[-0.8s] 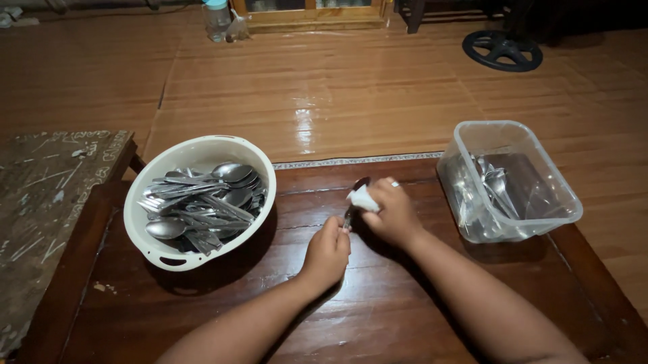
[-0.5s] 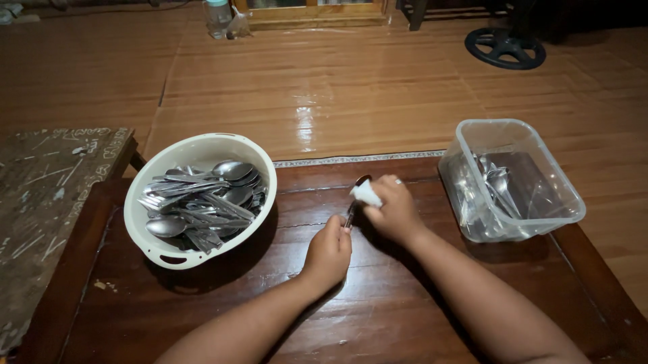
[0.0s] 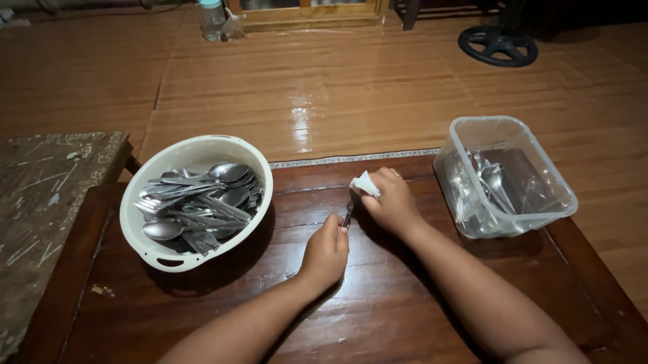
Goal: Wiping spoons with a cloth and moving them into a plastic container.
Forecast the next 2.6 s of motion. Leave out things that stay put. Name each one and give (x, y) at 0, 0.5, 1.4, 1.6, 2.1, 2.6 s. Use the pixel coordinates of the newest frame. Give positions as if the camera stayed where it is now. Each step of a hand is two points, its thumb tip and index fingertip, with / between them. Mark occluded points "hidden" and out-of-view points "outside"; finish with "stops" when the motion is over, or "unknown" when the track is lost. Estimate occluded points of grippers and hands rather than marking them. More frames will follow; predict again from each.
small white cloth: (364, 185) (358, 204) (367, 188) (369, 184) (364, 195) (356, 200)
right hand: (360, 197)/(363, 190) (353, 213)/(353, 208) (368, 201)/(369, 189) (367, 197)/(370, 187) (363, 208)/(363, 198) (360, 210)/(356, 192)

